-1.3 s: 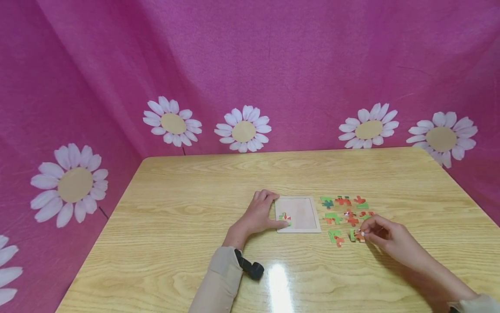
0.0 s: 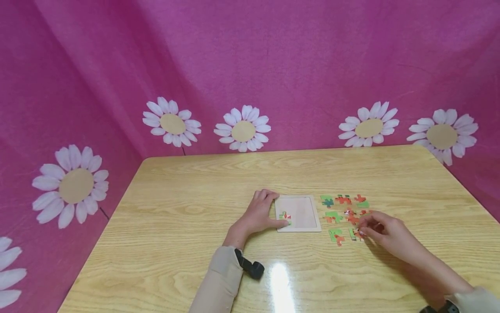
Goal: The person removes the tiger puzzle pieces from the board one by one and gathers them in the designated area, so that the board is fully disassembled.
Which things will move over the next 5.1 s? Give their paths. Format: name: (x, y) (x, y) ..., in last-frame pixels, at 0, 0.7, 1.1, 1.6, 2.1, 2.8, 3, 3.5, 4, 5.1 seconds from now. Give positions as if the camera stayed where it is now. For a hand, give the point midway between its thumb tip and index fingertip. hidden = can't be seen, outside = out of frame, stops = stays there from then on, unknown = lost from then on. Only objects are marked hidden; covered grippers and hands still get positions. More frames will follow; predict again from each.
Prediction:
mostly green corner puzzle piece: (285, 217) (285, 217) (285, 217) (285, 217) (285, 217) (284, 219) (285, 218) (286, 218) (290, 217) (318, 219)
right hand: (357, 223) (318, 216) (306, 213) (292, 214) (288, 214) (288, 215) (289, 213) (290, 211) (294, 210) (320, 211)

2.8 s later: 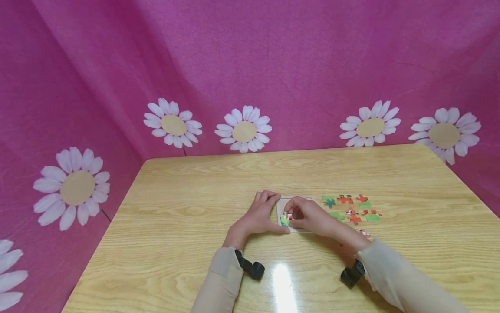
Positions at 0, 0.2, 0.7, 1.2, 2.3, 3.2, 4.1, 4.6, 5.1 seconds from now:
mostly green corner puzzle piece: (286, 219) (287, 218) (288, 218) (292, 217) (320, 219) (345, 225) (370, 231) (380, 232) (381, 233)
right hand: (289, 215) (291, 214) (292, 212) (295, 210) (321, 211) (346, 215) (369, 221) (378, 224) (380, 224)

